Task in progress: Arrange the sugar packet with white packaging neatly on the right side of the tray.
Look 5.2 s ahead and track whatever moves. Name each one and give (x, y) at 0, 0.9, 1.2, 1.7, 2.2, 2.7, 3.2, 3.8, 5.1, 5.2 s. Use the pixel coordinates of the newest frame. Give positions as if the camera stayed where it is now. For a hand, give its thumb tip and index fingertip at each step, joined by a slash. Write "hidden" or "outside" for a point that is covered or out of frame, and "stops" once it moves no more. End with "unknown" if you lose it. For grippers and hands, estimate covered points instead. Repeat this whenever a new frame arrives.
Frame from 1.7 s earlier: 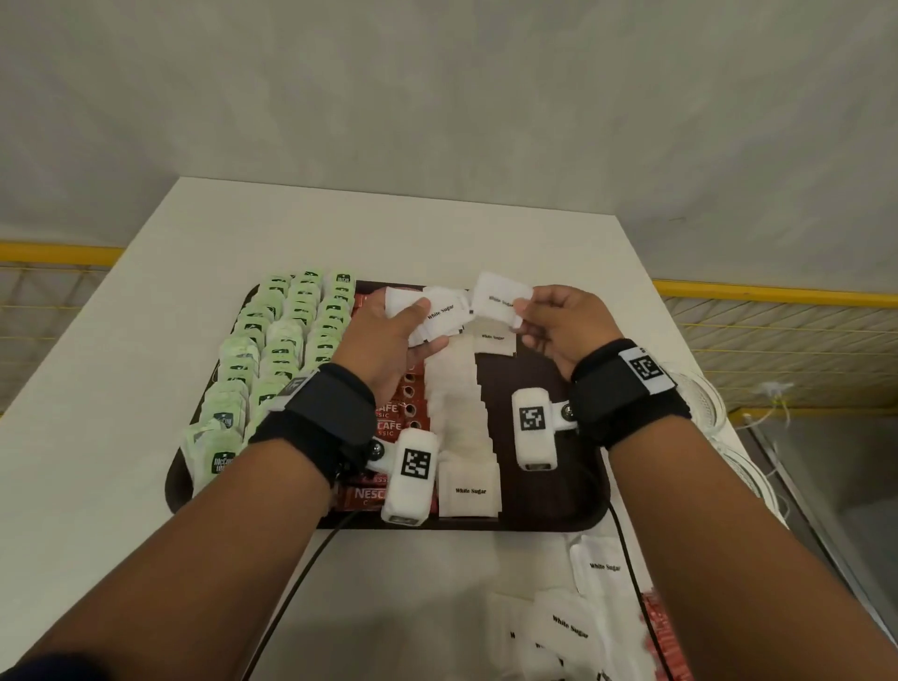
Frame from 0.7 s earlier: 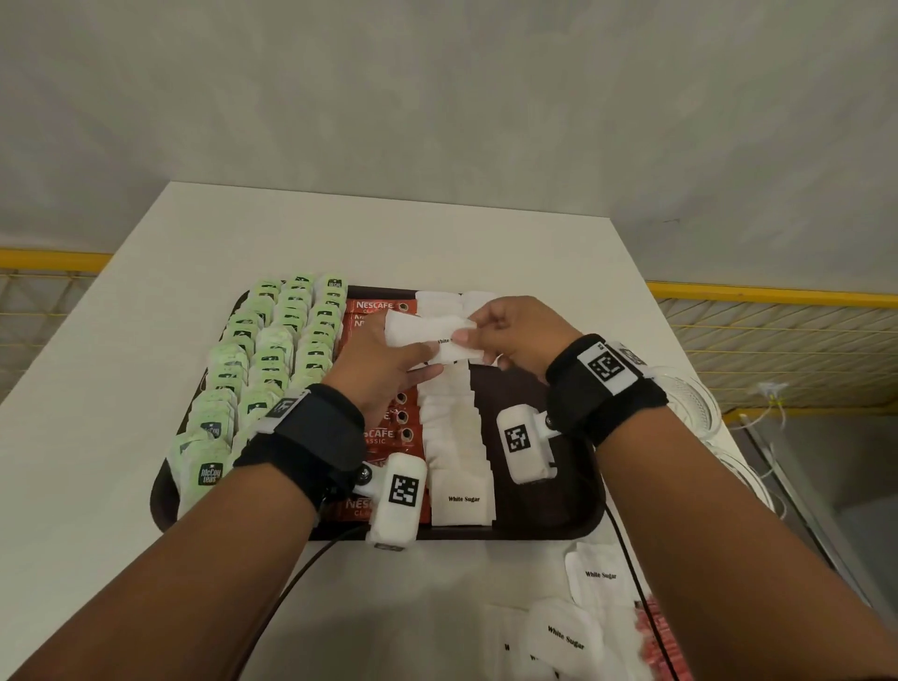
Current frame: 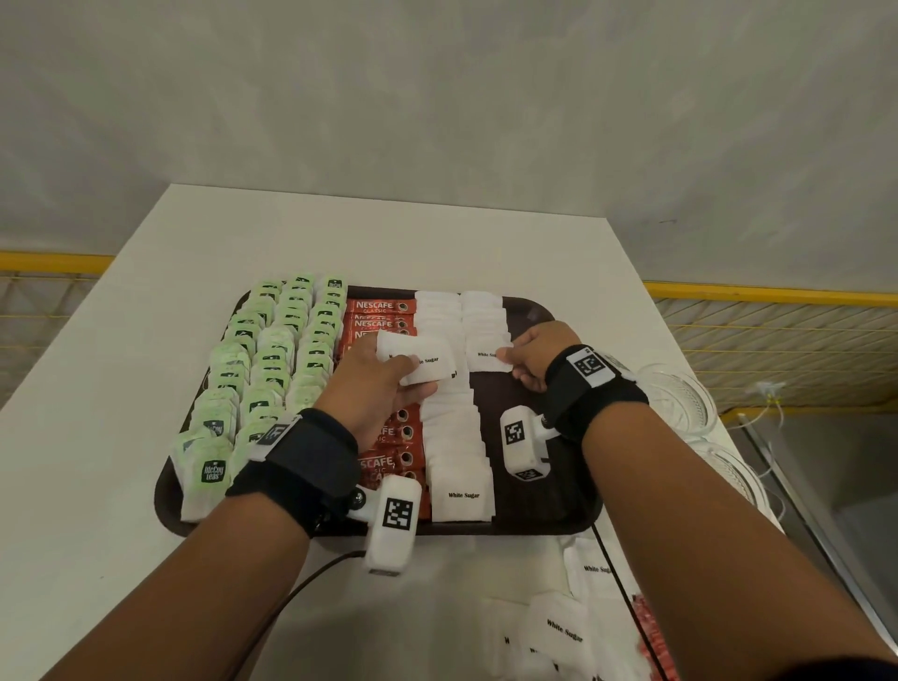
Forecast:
small stack of white sugar packets: (418, 358) (422, 346) (411, 343) (416, 350) (400, 353) (417, 361) (481, 353) (497, 382) stops
white sugar packet: hidden (483, 340) (496, 361) (488, 360) hidden hidden hidden hidden hidden hidden
white sugar packet: hidden hidden hidden hidden (495, 348) (492, 369) hidden hidden hidden hidden
bunch of white sugar packets: (553, 635) (553, 635) (553, 635) (553, 635) (553, 635) (553, 635) (553, 635) (553, 635) (530, 616) (538, 615)
left hand: (420, 358)/(415, 339) (433, 350)/(425, 332) (410, 349)/(398, 332) (416, 358)/(402, 343) (385, 338)/(393, 338) (403, 353)/(407, 369) (430, 360)/(436, 356) (414, 388)/(422, 387) outside/(520, 618) outside/(525, 625)
right hand: (499, 352)/(510, 350) (488, 345)/(490, 344) (507, 363)/(516, 361) (494, 338)/(523, 361) (506, 342)/(512, 350) (496, 364)/(518, 374) (496, 350)/(500, 348) (509, 372)/(518, 371) (564, 653)/(599, 626) (582, 650)/(615, 641)

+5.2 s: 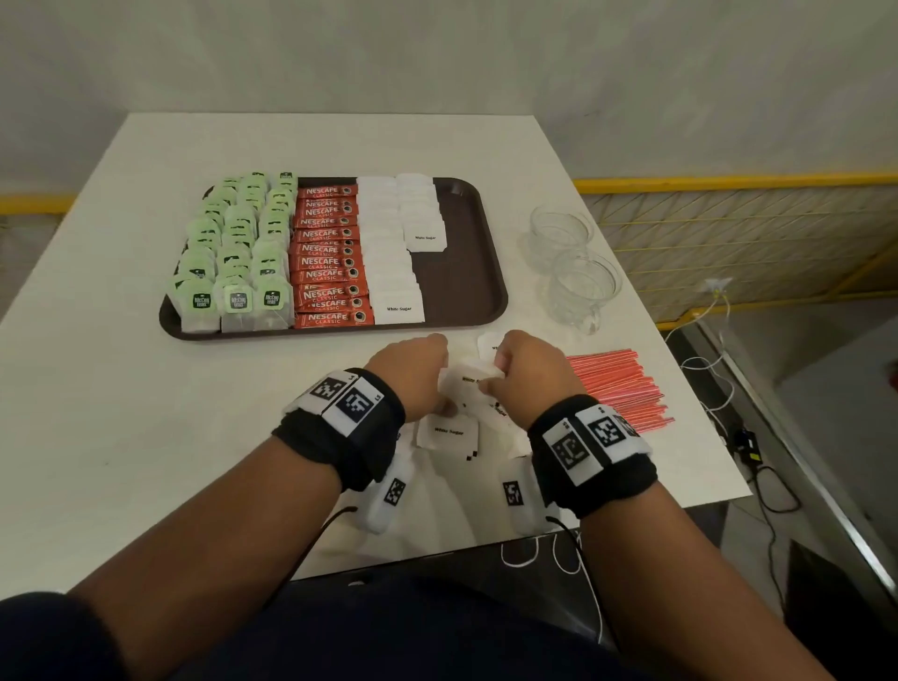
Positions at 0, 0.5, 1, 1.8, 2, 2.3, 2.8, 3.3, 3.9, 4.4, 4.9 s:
bunch of white sugar packets: (466, 393) (466, 417) (476, 419) (479, 415) (485, 405) (494, 387) (436, 322) (395, 278) (372, 210) (358, 224) (365, 229)
white sugar packet: hidden hidden hidden hidden hidden hidden hidden (413, 280) (400, 212) (430, 242) (426, 239)
left hand: (459, 412)/(442, 372) (441, 410)/(435, 404) (463, 438)/(454, 403) (463, 441)/(457, 408) (464, 437)/(461, 398) (469, 433)/(461, 398) (425, 305)/(430, 294) (399, 268)/(393, 242) (379, 198)/(371, 184) (359, 205)/(354, 197) (366, 223)/(363, 208)
right hand: (482, 381)/(502, 367) (504, 420)/(524, 388) (492, 425)/(517, 391) (508, 413)/(502, 397) (522, 396)/(514, 385) (528, 380)/(522, 371) (476, 346)/(460, 329) (407, 286)/(421, 267) (410, 207)/(413, 206) (441, 233)/(442, 230) (434, 217)/(447, 227)

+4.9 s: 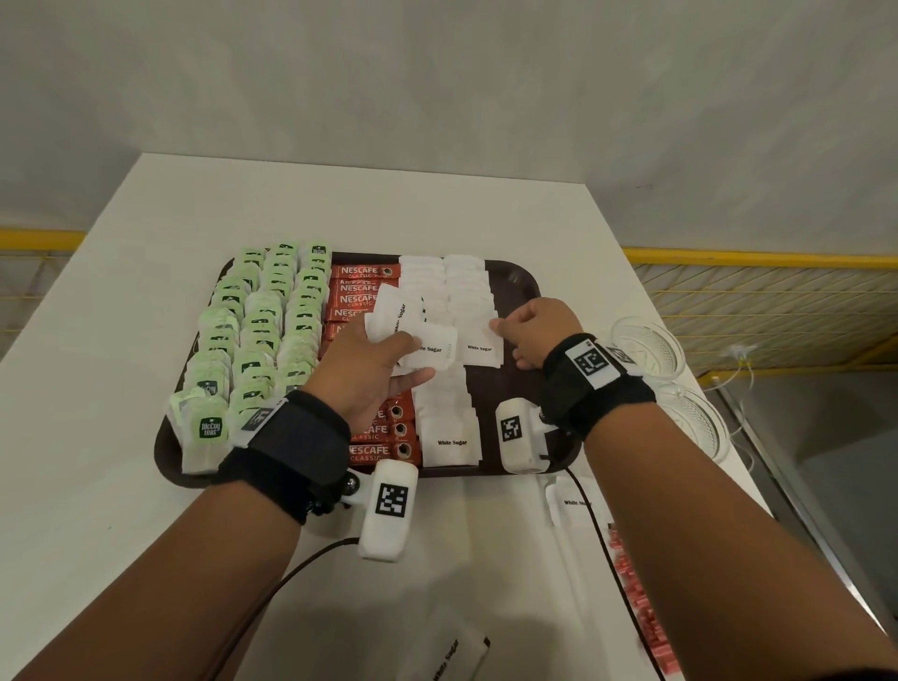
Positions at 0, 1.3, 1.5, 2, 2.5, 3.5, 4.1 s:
bunch of white sugar packets: (411, 331) (420, 353) (430, 362) (408, 360) (410, 362) (414, 354) (406, 371)
white sugar packet: hidden hidden (462, 368) (490, 360) (485, 366) hidden hidden
white sugar packet: hidden hidden hidden hidden hidden (464, 359) (487, 373)
left hand: (420, 340)/(414, 315) (424, 345)/(425, 326) (456, 361)/(446, 334) (420, 346)/(426, 338) (411, 357)/(423, 340) (424, 348)/(428, 331) (397, 361)/(411, 355)
right hand: (492, 321)/(508, 336) (492, 327)/(507, 344) (463, 341)/(472, 336) (506, 360)/(514, 358) (490, 345)/(506, 352) (475, 355)/(488, 347) (495, 369)/(502, 365)

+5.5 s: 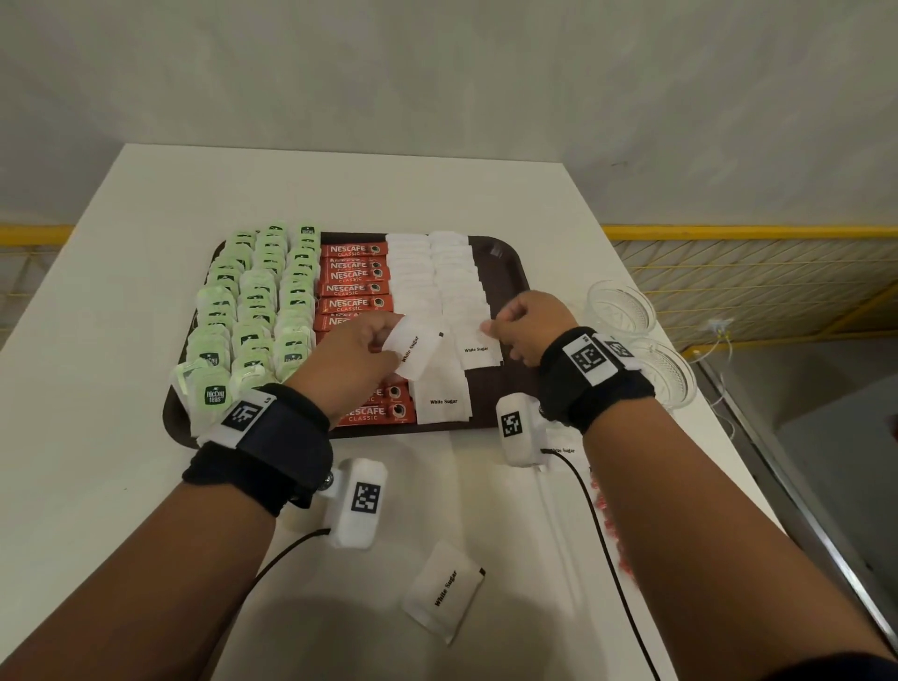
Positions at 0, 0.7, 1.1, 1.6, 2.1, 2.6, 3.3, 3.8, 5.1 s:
bunch of white sugar packets: (414, 347) (487, 357) (481, 365) (485, 372) (485, 372) (485, 372) (485, 372) hidden hidden
white sugar packet: (558, 452) (558, 452) (558, 452) (532, 471) (503, 491) (500, 491) (514, 398) (490, 366) (489, 387)
white sugar packet: (445, 590) (445, 590) (445, 590) (445, 590) (449, 594) (445, 587) (432, 456) (421, 424) hidden
left hand: (395, 355)/(414, 326) (422, 347)/(427, 323) (413, 366)/(431, 350) (481, 521)/(472, 485) (460, 616)/(459, 540) (461, 600)/(452, 544) (438, 457)/(427, 430) (427, 425)/(400, 405) (431, 384)/(431, 365)
right hand: (481, 324)/(499, 329) (500, 349)/(510, 348) (495, 357)/(504, 356) (551, 455)/(553, 446) (508, 502)/(506, 483) (500, 519)/(522, 478) (515, 411)/(530, 395) (500, 362)/(502, 352) (490, 387)/(511, 372)

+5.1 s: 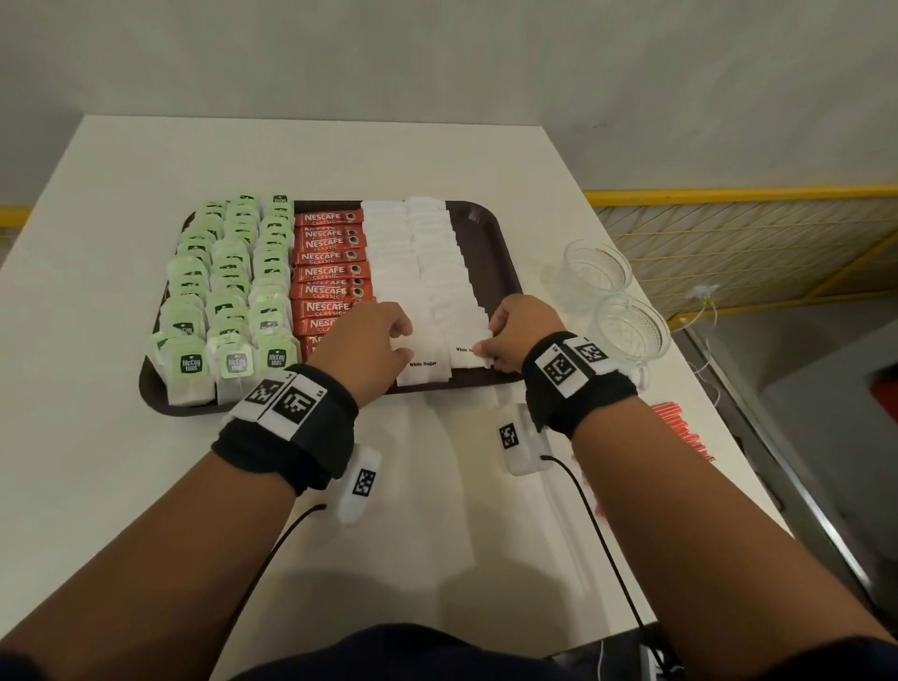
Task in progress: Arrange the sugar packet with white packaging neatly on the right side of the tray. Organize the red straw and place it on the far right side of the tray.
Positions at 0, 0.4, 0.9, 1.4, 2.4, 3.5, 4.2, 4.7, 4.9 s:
bundle of red straws: (676, 428) (676, 428) (676, 428) (676, 428) (676, 428) (690, 485) (697, 497) stops
left hand: (410, 346)/(410, 329) (414, 365)/(410, 335) (416, 359)/(412, 333) (415, 357)/(415, 333) (601, 422)/(589, 403) (663, 493)/(656, 489) (670, 497)/(656, 476) (654, 514)/(647, 502) (660, 513)/(643, 501)
right hand: (470, 349)/(491, 333) (464, 344)/(481, 330) (451, 354)/(459, 343) (475, 339)/(473, 311) (641, 449)/(625, 419) (675, 494)/(669, 481) (677, 503)/(664, 483) (696, 511)/(670, 486) (696, 517)/(670, 492)

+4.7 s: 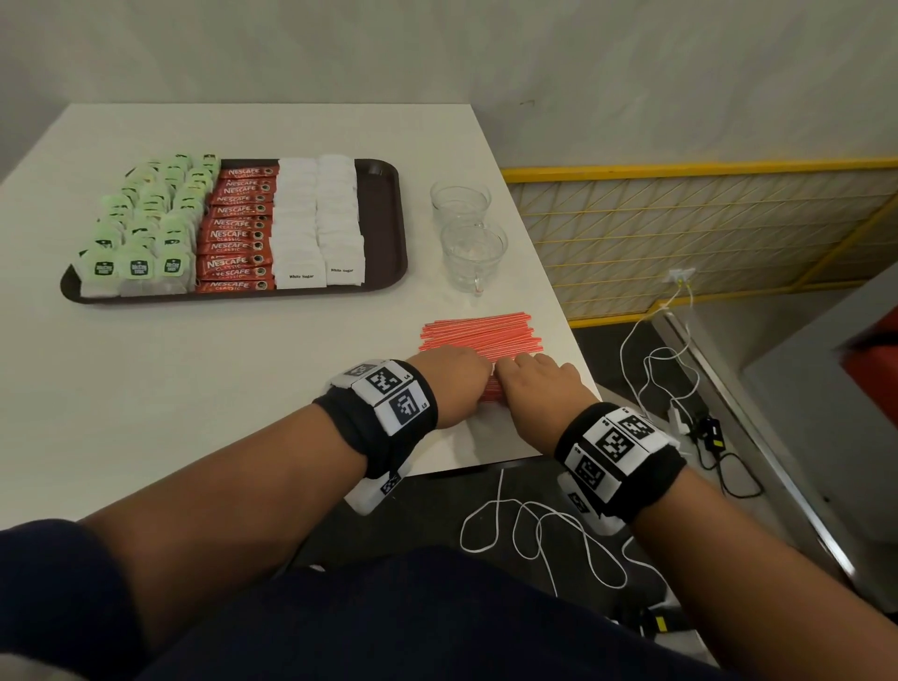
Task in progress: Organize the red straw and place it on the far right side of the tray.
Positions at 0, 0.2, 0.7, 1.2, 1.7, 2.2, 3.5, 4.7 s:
bundle of red straws: (490, 365) (489, 364) (476, 356) (301, 222) (155, 165) (171, 126) (245, 200) (350, 190)
left hand: (475, 390)/(478, 385) (479, 388)/(475, 384) (457, 370)/(462, 362) (323, 237)/(344, 221) (213, 139)/(199, 184) (231, 115)/(238, 162) (320, 220)/(280, 224) (292, 214)/(307, 241)
right hand: (515, 389)/(501, 373) (515, 395)/(501, 379) (460, 389)/(467, 356) (332, 288)/(355, 303) (231, 263)/(252, 272) (318, 167)/(281, 227) (253, 160)/(286, 183) (353, 173)/(365, 191)

